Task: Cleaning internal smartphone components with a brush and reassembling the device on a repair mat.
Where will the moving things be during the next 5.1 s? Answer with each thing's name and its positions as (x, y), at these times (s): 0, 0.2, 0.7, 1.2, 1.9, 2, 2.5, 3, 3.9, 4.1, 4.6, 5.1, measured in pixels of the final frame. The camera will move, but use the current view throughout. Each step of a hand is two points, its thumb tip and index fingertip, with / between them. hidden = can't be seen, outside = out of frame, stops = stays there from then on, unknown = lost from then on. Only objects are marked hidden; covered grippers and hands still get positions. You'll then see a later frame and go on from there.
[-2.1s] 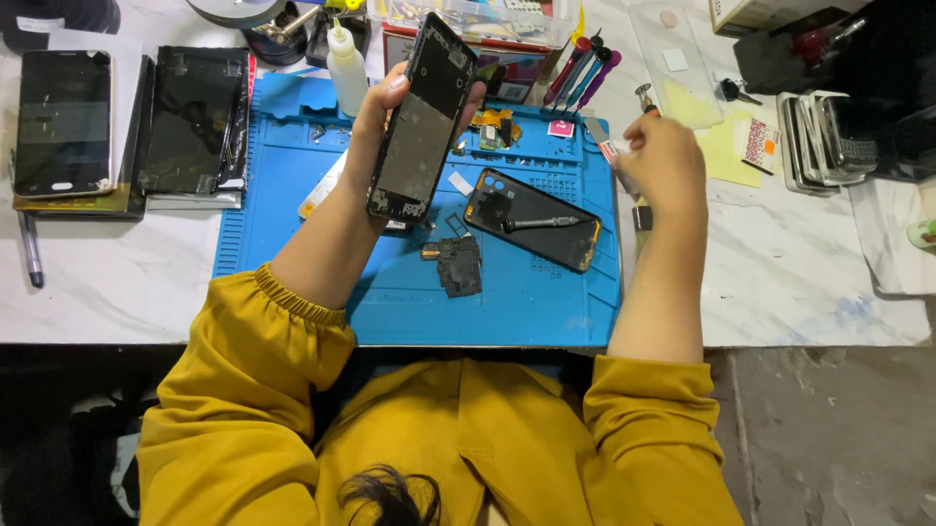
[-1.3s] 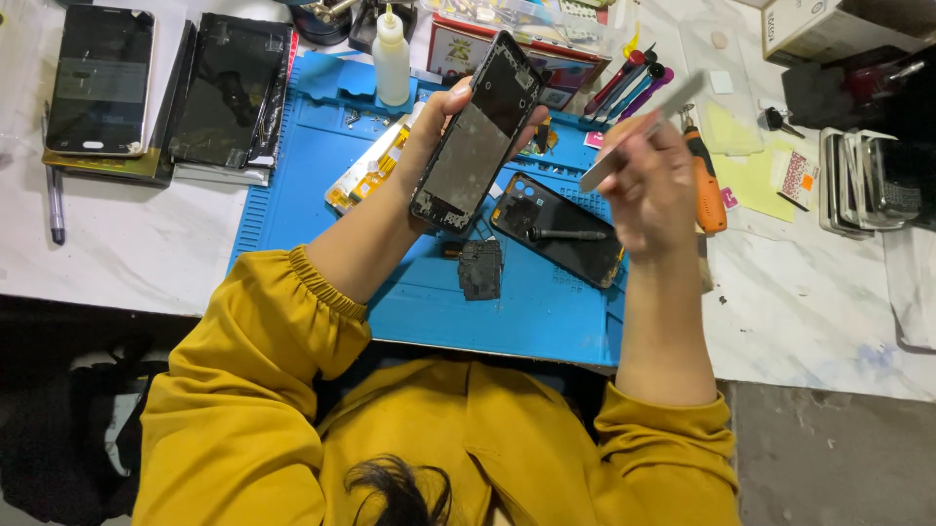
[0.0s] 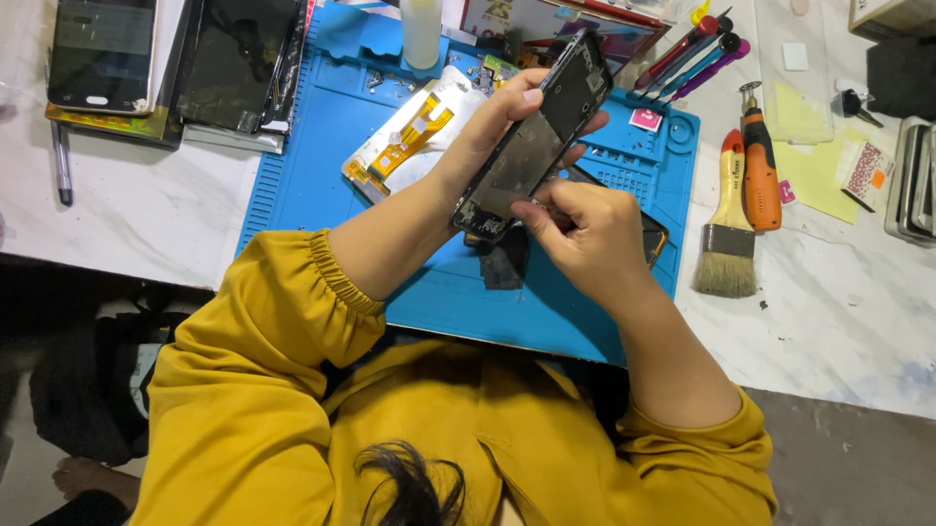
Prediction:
black smartphone frame: (532, 137) (530, 137) (532, 140) (534, 133) (535, 129) (533, 127) (528, 118) (522, 113) (520, 110) (521, 110) (520, 115) (512, 109)
flat metal pry tool: (538, 207) (532, 205) (530, 206) (531, 202) (523, 206) (524, 206) (520, 209) (515, 209) (541, 210) (524, 215) (526, 216) (557, 193)
left hand: (540, 98)/(562, 84) (537, 92)/(565, 78) (539, 98)/(563, 85) (534, 93)/(564, 80) (536, 89)/(565, 75) (534, 89)/(566, 72) (527, 81)/(559, 63) (515, 75)/(549, 56) (510, 75)/(538, 53) (511, 79)/(538, 53) (511, 80)/(539, 53) (501, 77)/(527, 46)
right hand: (518, 205)/(541, 219) (513, 203)/(541, 224) (509, 203)/(540, 229) (519, 199)/(536, 216) (505, 202)/(533, 224) (504, 204)/(525, 221) (503, 207)/(528, 225) (497, 207)/(522, 227) (522, 204)/(542, 225) (505, 212)/(533, 229) (508, 213)/(540, 230) (548, 187)/(572, 201)

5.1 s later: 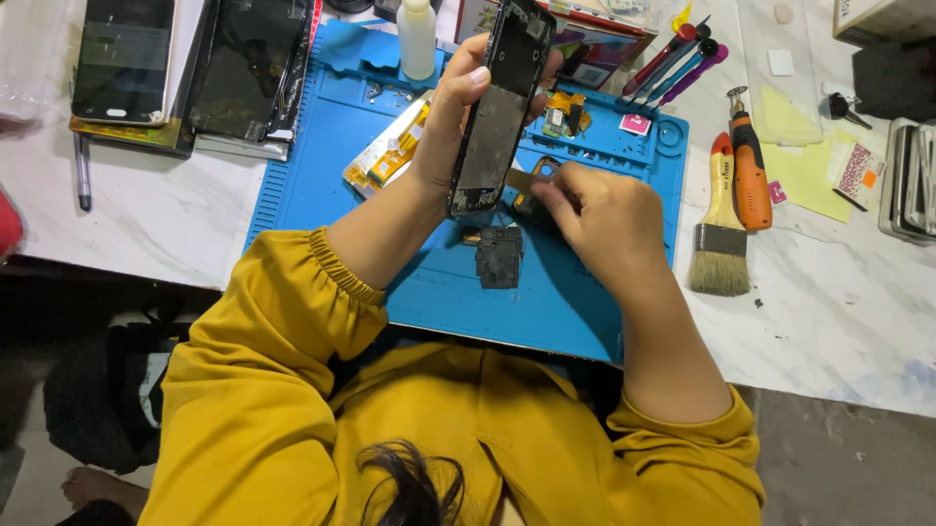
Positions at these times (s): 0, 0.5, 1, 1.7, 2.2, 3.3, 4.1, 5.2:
black smartphone frame: (500, 110) (500, 108) (504, 109) (518, 133) (510, 122) (505, 110) (508, 115) (511, 116)
flat metal pry tool: (548, 191) (548, 193) (544, 189) (527, 192) (526, 199) (548, 187) (532, 197) (526, 206)
left hand: (488, 79)/(513, 50) (487, 76)/(513, 46) (496, 94)/(533, 55) (524, 118)/(563, 84) (512, 104)/(548, 73) (494, 80)/(535, 52) (500, 83)/(545, 57) (500, 84)/(549, 62)
right hand: (540, 186)/(563, 200) (537, 189)/(548, 196) (552, 181)/(543, 202) (525, 189)/(522, 204) (535, 194)/(535, 200) (541, 183)/(543, 194) (522, 193)/(527, 206) (517, 201)/(521, 208)

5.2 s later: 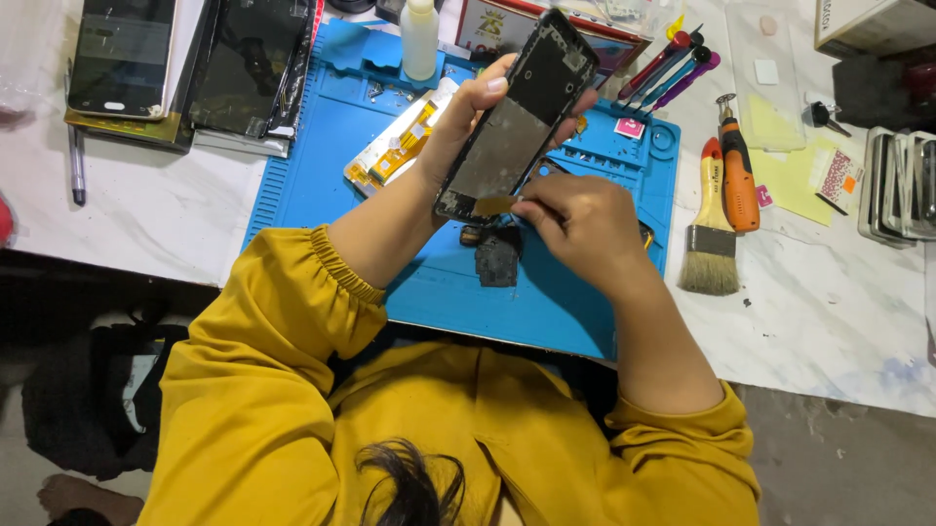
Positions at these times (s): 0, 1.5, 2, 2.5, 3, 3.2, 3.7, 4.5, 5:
black smartphone frame: (516, 118) (518, 159) (518, 157) (517, 160) (510, 109) (508, 108) (505, 103) (514, 115) (509, 122)
flat metal pry tool: (526, 207) (537, 201) (541, 201) (541, 195) (594, 151) (588, 153) (536, 160) (525, 155) (529, 156)
left hand: (507, 87)/(553, 67) (540, 120)/(563, 120) (539, 117)/(561, 120) (541, 121)/(563, 115) (483, 81)/(547, 58) (479, 79)/(548, 42) (474, 75)/(531, 26) (495, 99)/(522, 52) (498, 105)/(517, 55)
right hand: (519, 202)/(522, 209) (527, 193)/(553, 200) (535, 190)/(560, 199) (539, 186)/(559, 195) (586, 161)/(602, 120) (578, 169)/(583, 130) (543, 190)/(532, 149) (536, 198)/(527, 153) (531, 200)/(526, 148)

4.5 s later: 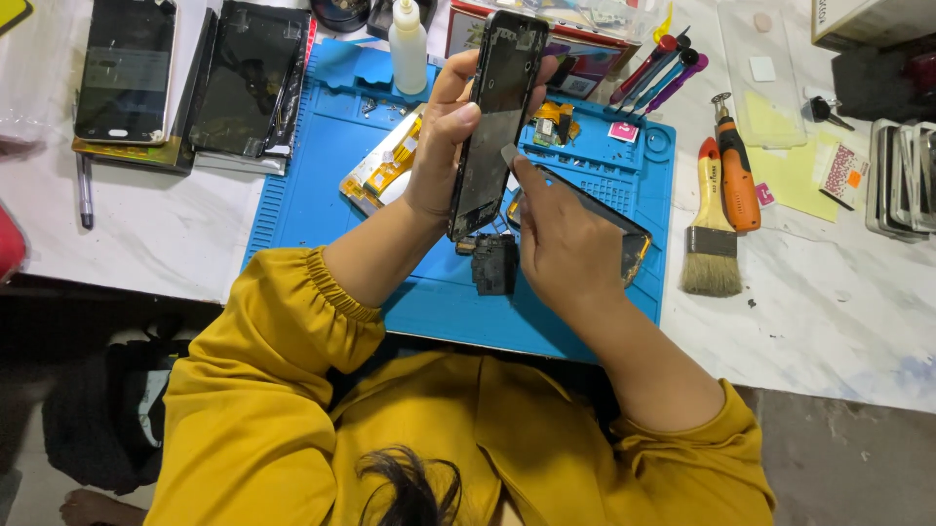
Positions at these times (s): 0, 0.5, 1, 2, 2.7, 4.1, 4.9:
black smartphone frame: (499, 126) (495, 132) (484, 122) (508, 143) (508, 144) (519, 146) (531, 167)
flat metal pry tool: (516, 164) (521, 164) (509, 173) hidden hidden (581, 168) (576, 174)
left hand: (478, 111)/(504, 64) (483, 117)/(500, 67) (465, 103)/(479, 52) (498, 125)/(509, 78) (498, 125)/(508, 80) (499, 116)/(550, 87) (518, 139)/(556, 129)
right hand: (530, 205)/(518, 161) (525, 207)/(517, 156) (514, 215)/(507, 165) (528, 190)/(528, 144) (529, 187)/(531, 139) (576, 167)/(582, 173) (563, 171)/(578, 179)

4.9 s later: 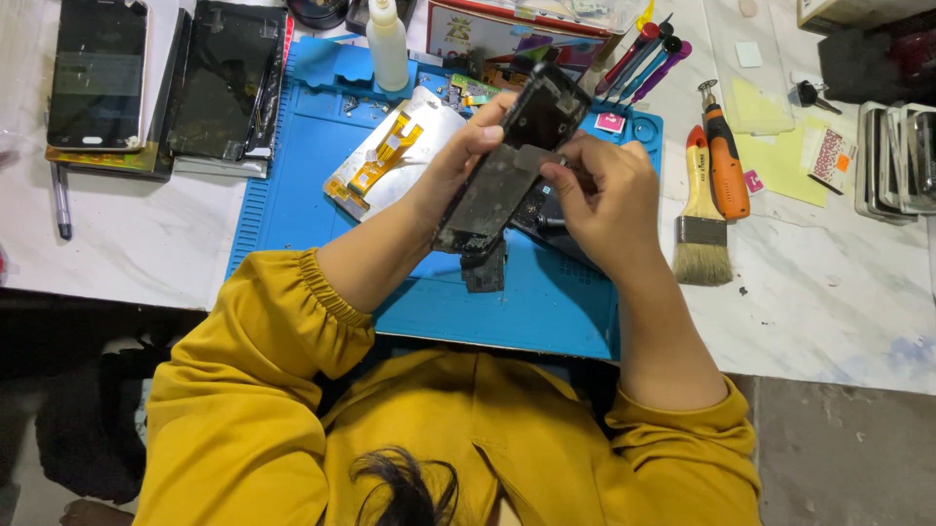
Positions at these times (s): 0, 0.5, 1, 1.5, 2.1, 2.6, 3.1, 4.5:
black smartphone frame: (512, 161) (521, 175) (524, 180) (516, 166) (506, 152) stops
flat metal pry tool: (559, 167) (553, 173) (545, 181) (532, 194) (526, 198) (525, 200) (517, 199) (504, 212)
left hand: (497, 133)/(536, 121) (508, 143)/(544, 123) (513, 143)/(547, 129) (500, 135)/(534, 117) (493, 121)/(528, 104) (490, 117)/(516, 98) (496, 125)/(523, 109) (490, 122)/(518, 101)
right hand: (545, 163)/(561, 172) (533, 175)/(556, 175) (529, 180)/(546, 182) (517, 194)/(534, 198) (508, 196)/(527, 200) (504, 197)/(522, 202) (496, 199)/(518, 207) (486, 210)/(507, 219)

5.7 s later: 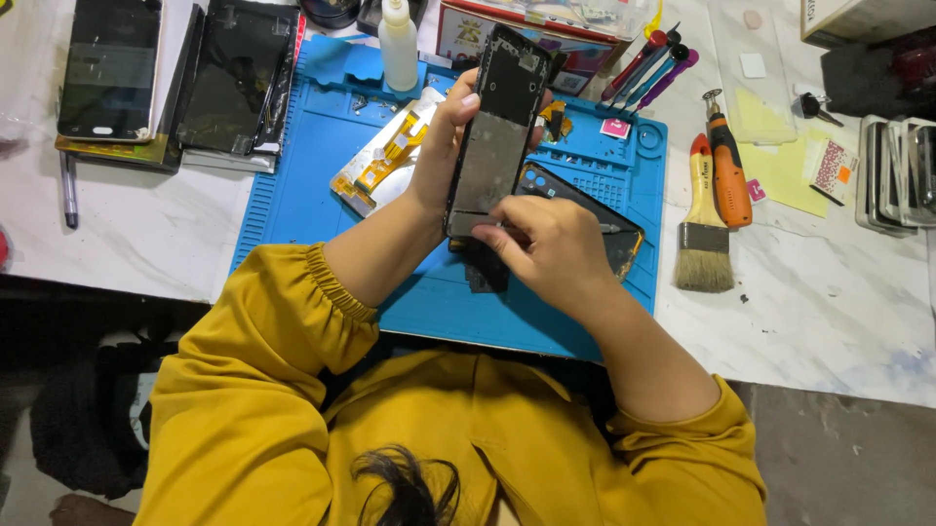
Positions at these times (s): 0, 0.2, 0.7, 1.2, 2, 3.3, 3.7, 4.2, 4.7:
black smartphone frame: (499, 134) (497, 133) (497, 129) (497, 129) (489, 118) (480, 112) (502, 127) (487, 116) (485, 118)
flat metal pry tool: (494, 228) (509, 219) (542, 180) (599, 165) (592, 176) (600, 186) stops
slim craft knife: (610, 228) (610, 228) (610, 228) (610, 228) (610, 228) (496, 218) (518, 226) (515, 220) (506, 220)
left hand: (479, 98)/(507, 82) (480, 97)/(510, 78) (468, 96)/(537, 73) (470, 97)/(525, 62) (480, 87)/(506, 58) (476, 85)/(500, 49) (500, 104)/(521, 70) (481, 89)/(507, 63) (487, 90)/(508, 67)
right hand: (479, 230)/(502, 235) (490, 218)/(512, 225) (536, 186)/(533, 186) (580, 159)/(596, 155) (578, 218)/(575, 209) (507, 215)/(486, 207) (509, 227)/(504, 227) (503, 222)/(494, 212) (505, 213)/(490, 207)

